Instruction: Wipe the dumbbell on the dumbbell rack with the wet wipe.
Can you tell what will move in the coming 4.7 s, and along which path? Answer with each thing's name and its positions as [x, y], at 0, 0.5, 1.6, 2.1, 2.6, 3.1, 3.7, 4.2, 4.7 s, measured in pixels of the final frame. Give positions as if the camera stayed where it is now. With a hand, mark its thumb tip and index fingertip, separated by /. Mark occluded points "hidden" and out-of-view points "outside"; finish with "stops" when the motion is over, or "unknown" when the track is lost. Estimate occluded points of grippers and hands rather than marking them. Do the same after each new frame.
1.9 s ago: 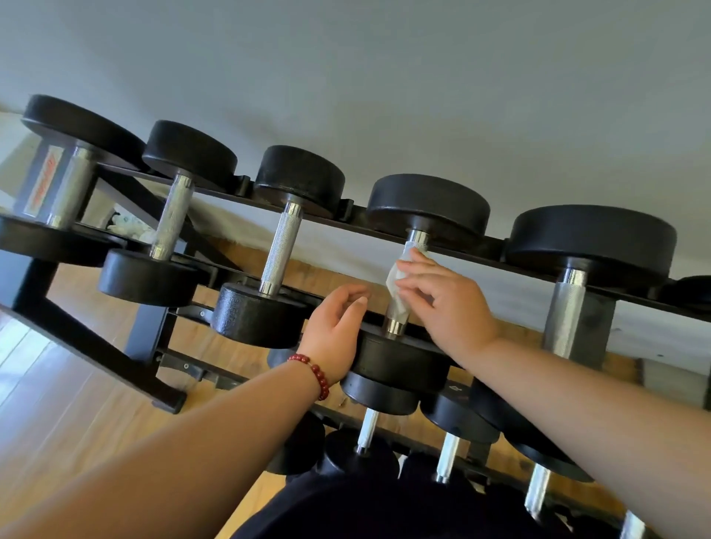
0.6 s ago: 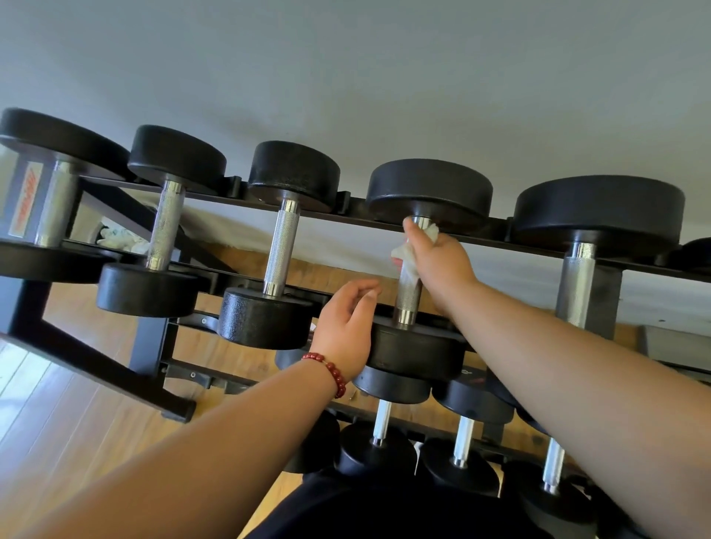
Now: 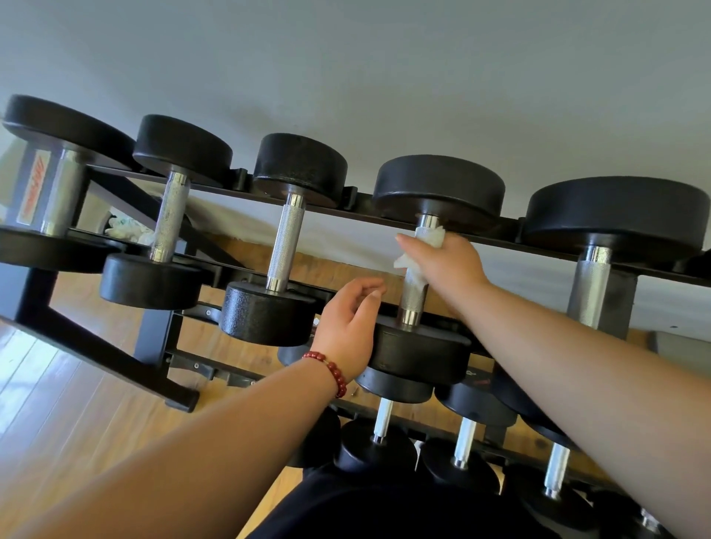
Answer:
white wet wipe: [420, 250] [424, 238] [413, 297] [412, 296] [416, 308] [417, 308] [423, 308] [420, 303] [412, 307]
right hand: [399, 230]/[411, 239] [400, 226]/[407, 232] [384, 268]/[410, 275] [395, 287]/[403, 283] [396, 308]/[401, 308] [397, 309]/[403, 312] [404, 313]/[425, 299] [401, 304]/[424, 290] [395, 310]/[419, 310]

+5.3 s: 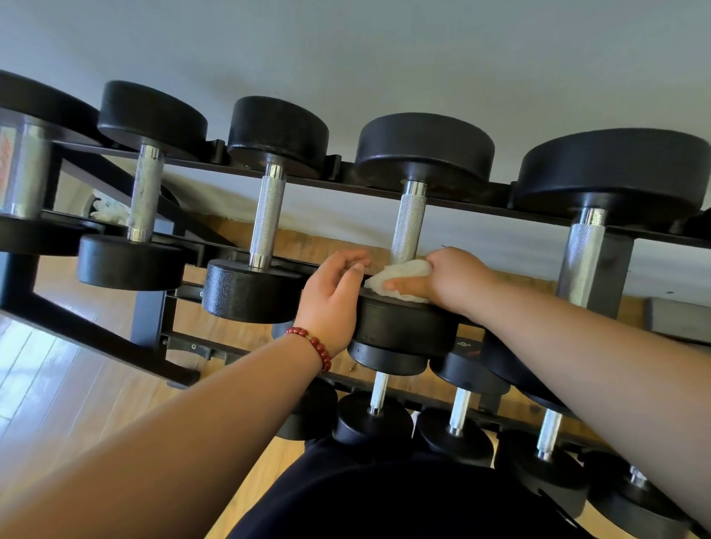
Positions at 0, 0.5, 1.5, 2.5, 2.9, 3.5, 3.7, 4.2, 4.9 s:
white wet wipe: [400, 279] [401, 279] [397, 263] [398, 254] [389, 242] [396, 232] [398, 223] [404, 236] [409, 210]
left hand: [355, 263]/[368, 251] [355, 263]/[368, 251] [368, 241]/[376, 248] [400, 225]/[392, 230] [385, 215]/[382, 209] [409, 216]/[411, 230] [412, 217]/[420, 234] [425, 229]/[413, 231] [436, 205]/[424, 222]
right hand: [377, 282]/[407, 279] [378, 281]/[410, 276] [386, 245]/[392, 246] [424, 265]/[418, 255] [420, 270]/[415, 264] [418, 269]/[408, 268] [409, 266]/[403, 269] [379, 287]/[436, 264] [390, 281]/[419, 271]

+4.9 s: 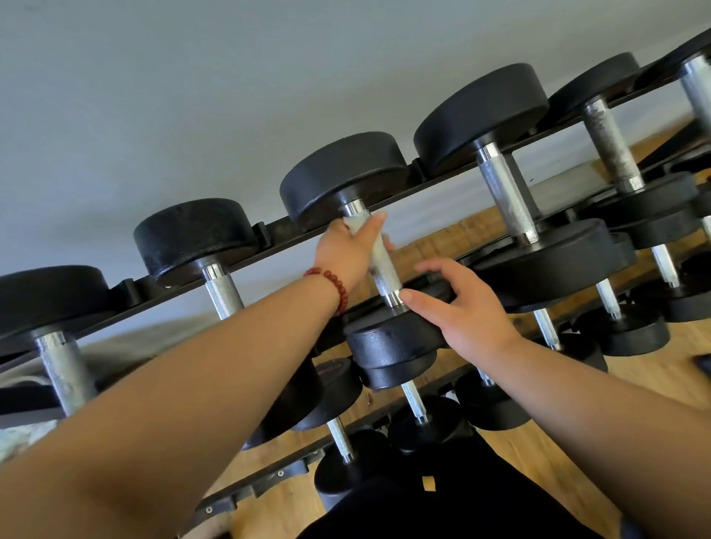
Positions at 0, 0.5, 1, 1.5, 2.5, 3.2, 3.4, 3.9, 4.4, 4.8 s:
white wet wipe: [359, 227] [356, 227] [355, 220] [351, 212] [360, 228] [384, 278] stops
left hand: [380, 208]/[376, 229] [381, 207]/[377, 238] [391, 212]/[384, 222] [383, 194]/[380, 213] [383, 210]/[389, 230] [427, 278]/[402, 300] [411, 287]/[407, 291] [426, 286]/[418, 299] [424, 282]/[408, 295] [427, 284]/[407, 299]
right hand: [401, 289]/[409, 267] [403, 287]/[410, 269] [406, 287]/[410, 272] [407, 286]/[412, 274] [408, 285]/[412, 280] [409, 285]/[411, 279] [410, 286]/[412, 275] [421, 293]/[417, 280] stops

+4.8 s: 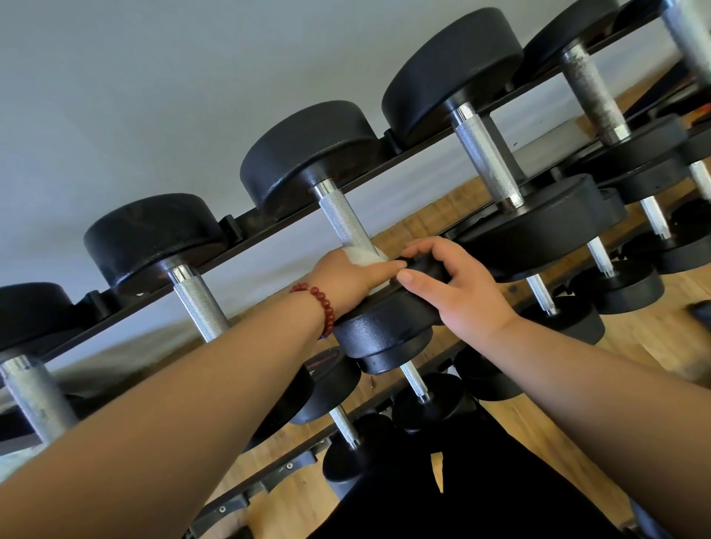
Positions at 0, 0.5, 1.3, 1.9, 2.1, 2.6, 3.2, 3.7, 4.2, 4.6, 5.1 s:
white wet wipe: [367, 263] [364, 264] [364, 263] [365, 261] [362, 264] [354, 246] [356, 242] [268, 216] [276, 141] [296, 134] [286, 156]
left hand: [409, 262]/[391, 280] [399, 265]/[400, 283] [409, 273]/[392, 274] [400, 229]/[393, 255] [402, 272]/[387, 272] [394, 228]/[393, 248] [390, 222]/[378, 248] [308, 203]/[280, 194] [310, 124]/[268, 104] [286, 131]/[278, 106] [249, 132]/[267, 116]
right hand: [399, 270]/[398, 256] [406, 280]/[408, 249] [423, 273]/[415, 257] [424, 270]/[416, 257] [425, 272]/[416, 257] [424, 271]/[417, 257] [385, 260]/[383, 247] [348, 185]/[359, 144] [343, 140]/[329, 104] stops

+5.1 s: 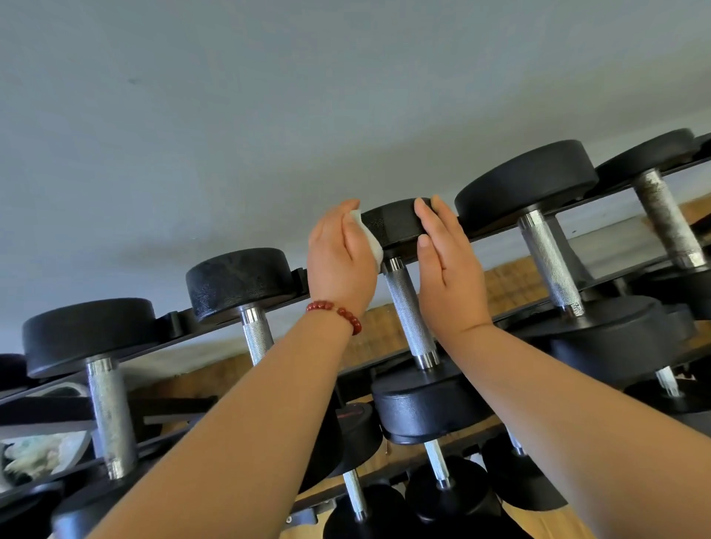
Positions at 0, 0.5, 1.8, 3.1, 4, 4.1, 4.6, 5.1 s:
white wet wipe: [368, 237] [355, 239] [364, 256] hidden [365, 224] [376, 228] [390, 221] [396, 199]
left hand: [343, 215]/[358, 202] [330, 216]/[346, 204] [332, 230]/[343, 212] [411, 198]/[400, 191] [330, 211]/[365, 215] [328, 211]/[364, 215] stops
right hand: [425, 234]/[416, 201] [420, 235]/[415, 199] [420, 236]/[413, 199] [438, 229]/[434, 198] [371, 226]/[363, 198] [385, 223]/[375, 192] [396, 229]/[390, 191] [401, 193]/[400, 166]

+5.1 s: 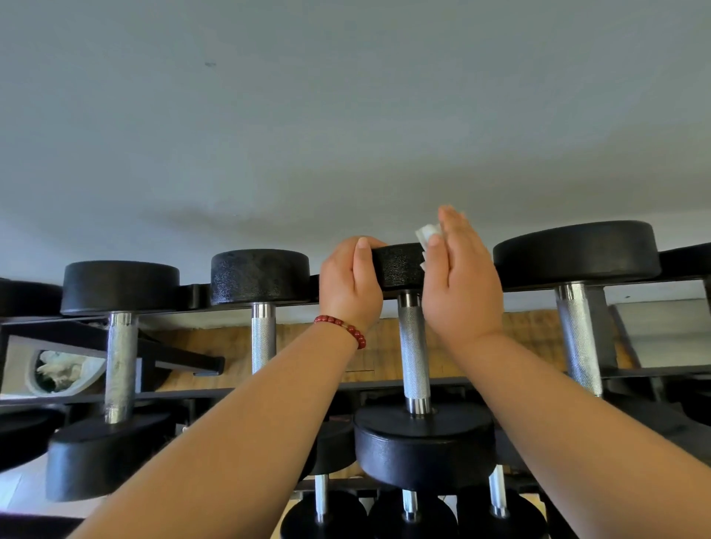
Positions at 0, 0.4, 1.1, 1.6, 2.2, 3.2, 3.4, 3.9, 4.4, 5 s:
white wet wipe: [429, 240] [435, 250] [427, 424] [401, 455] [409, 466] [412, 480] [420, 456] [452, 440] [457, 459] [490, 415]
left hand: [359, 240]/[389, 253] [365, 252]/[379, 241] [383, 422]/[396, 399] [371, 451]/[381, 410] [349, 446]/[376, 428] [371, 436]/[391, 416] [377, 444]/[390, 406] [392, 424]/[405, 389] [414, 427]/[428, 391] [421, 431]/[430, 398]
right hand: [435, 237]/[443, 207] [413, 247]/[446, 205] [434, 438]/[421, 375] [404, 467]/[403, 408] [423, 486]/[397, 451] [416, 496]/[420, 437] [425, 467]/[433, 410] [456, 457]/[468, 404] [455, 477]/[476, 422] [494, 432]/[493, 390]

